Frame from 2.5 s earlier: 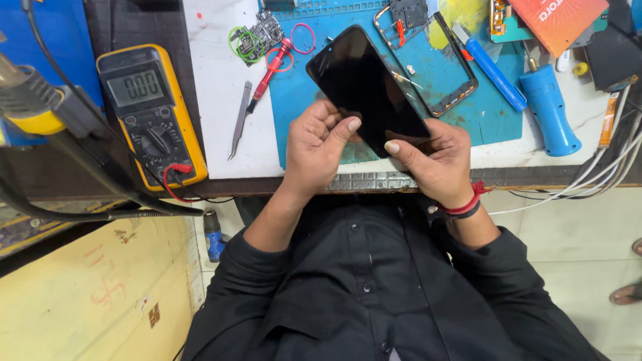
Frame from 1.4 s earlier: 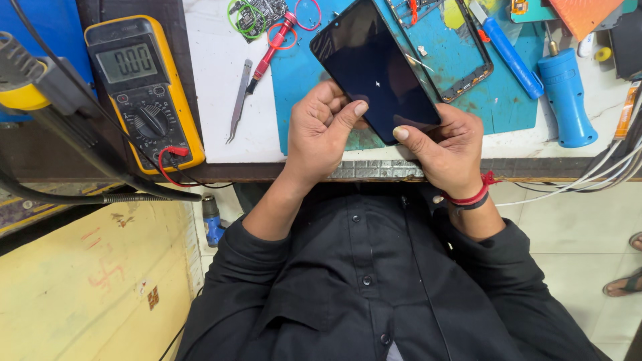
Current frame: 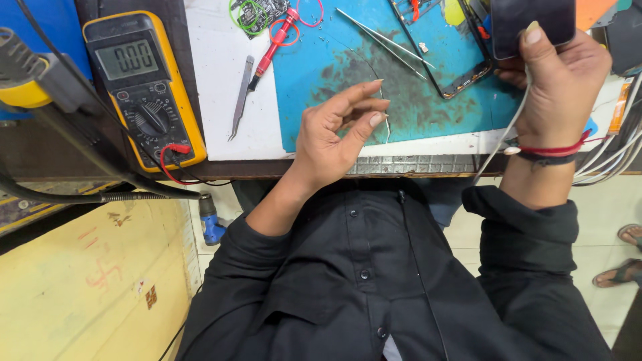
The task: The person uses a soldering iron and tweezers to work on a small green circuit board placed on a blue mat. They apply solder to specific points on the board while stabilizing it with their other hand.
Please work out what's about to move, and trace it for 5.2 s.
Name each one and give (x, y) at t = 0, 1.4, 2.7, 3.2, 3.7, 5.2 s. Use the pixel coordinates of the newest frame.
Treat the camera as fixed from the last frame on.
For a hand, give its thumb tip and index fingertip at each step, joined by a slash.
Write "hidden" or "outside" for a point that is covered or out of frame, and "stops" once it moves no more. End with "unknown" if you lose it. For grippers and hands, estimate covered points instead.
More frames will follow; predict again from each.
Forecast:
black smartphone: (532, 20) (504, 22) stops
white charging cable: (501, 140) (486, 131) stops
red precision screwdriver: (272, 49) (250, 38) (264, 34) (267, 42) stops
left hand: (378, 119)/(376, 82) (232, 62)/(227, 64) (245, 63)/(241, 52) (198, 24)/(175, 16) (161, 46)/(136, 15) unknown
right hand: (531, 33)/(517, 36) (358, 146)/(365, 135) unknown

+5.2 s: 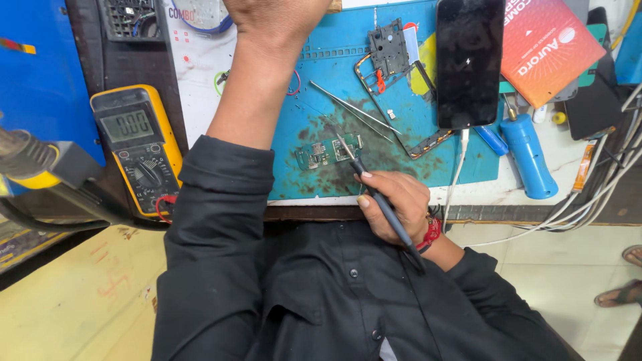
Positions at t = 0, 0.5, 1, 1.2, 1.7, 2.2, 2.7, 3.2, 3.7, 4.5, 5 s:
small green circuit board: (328, 151) (328, 151) (343, 146) (349, 148) stops
gray soldering iron: (384, 206) (396, 203) (406, 208) (415, 205) (415, 209) stops
right hand: (360, 194)/(366, 174) (373, 190)/(383, 169) (378, 174)/(388, 164) (379, 170)/(390, 162) (374, 175)/(384, 173) (371, 173)/(379, 170) (372, 172)/(379, 169) (374, 172)/(381, 169) (375, 172)/(382, 170) stops

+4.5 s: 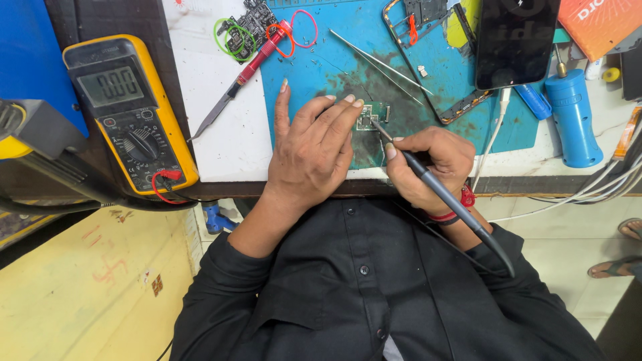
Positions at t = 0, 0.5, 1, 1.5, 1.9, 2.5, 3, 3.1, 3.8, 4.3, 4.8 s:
small green circuit board: (364, 117) (364, 117) (364, 118) (364, 118) (358, 115) (347, 110) stops
left hand: (348, 135)/(357, 101) (348, 135)/(358, 101) (348, 134)/(357, 102) (348, 135)/(358, 103) (345, 137)/(352, 111) (344, 137)/(349, 124) (348, 141)/(350, 131) stops
right hand: (391, 145)/(399, 143) (391, 147)/(401, 146) (391, 148)/(402, 147) (391, 148)/(401, 148) (392, 138)/(401, 124) (397, 139)/(413, 125) (386, 155)/(395, 152) stops

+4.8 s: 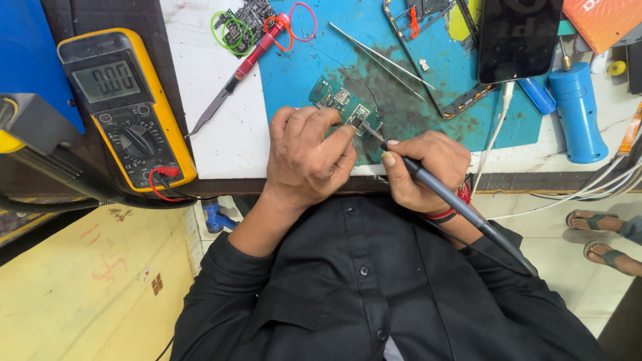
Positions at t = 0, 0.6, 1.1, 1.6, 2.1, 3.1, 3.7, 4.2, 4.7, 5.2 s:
gray soldering iron: (437, 188) (437, 186) (437, 185) (438, 185) (437, 185) (437, 183) (410, 181) (433, 186) stops
left hand: (348, 138)/(349, 127) (348, 137)/(350, 127) (347, 137)/(350, 127) (346, 137)/(350, 126) (347, 137)/(350, 126) (346, 137)/(350, 127) (343, 135)/(342, 119) stops
right hand: (385, 149)/(396, 146) (385, 147)/(396, 145) (388, 146)/(398, 145) (389, 146)/(399, 145) (388, 146)/(398, 143) (389, 145)/(398, 142) (379, 143)/(390, 121) (392, 150)/(399, 148) (385, 150)/(393, 149) (385, 151)/(393, 150)

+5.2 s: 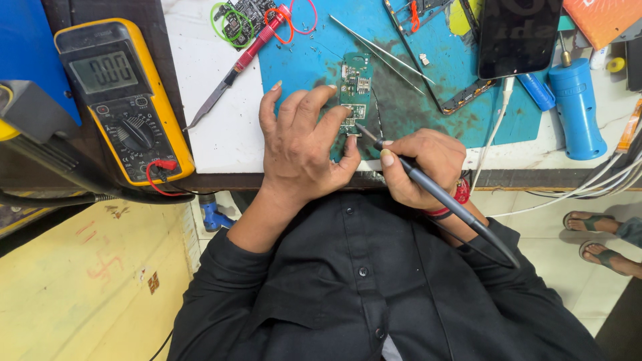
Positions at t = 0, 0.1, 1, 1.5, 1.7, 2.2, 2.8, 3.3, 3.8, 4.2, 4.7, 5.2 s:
small green circuit board: (354, 95) (355, 95) (355, 95) (355, 95) (355, 95) (356, 87) (351, 105) (352, 107) (352, 111) stops
gray soldering iron: (428, 185) (428, 185) (427, 185) (427, 185) (426, 185) (457, 165) (462, 198) (476, 193) (438, 172) (434, 175) stops
left hand: (353, 139)/(342, 110) (352, 139)/(342, 111) (353, 139)/(343, 111) (352, 139)/(343, 109) (352, 139)/(342, 109) (333, 117)/(362, 97) (357, 123)/(341, 89) (349, 124)/(337, 99) (355, 127)/(340, 102) (355, 128)/(341, 107) stops
right hand: (384, 147)/(393, 147) (385, 147)/(393, 147) (383, 150)/(391, 148) (382, 149)/(390, 147) (386, 149)/(392, 148) (420, 129)/(433, 118) (410, 146)/(418, 148) (424, 138)/(429, 145) (394, 139)/(410, 125) (390, 141)/(402, 138) stops

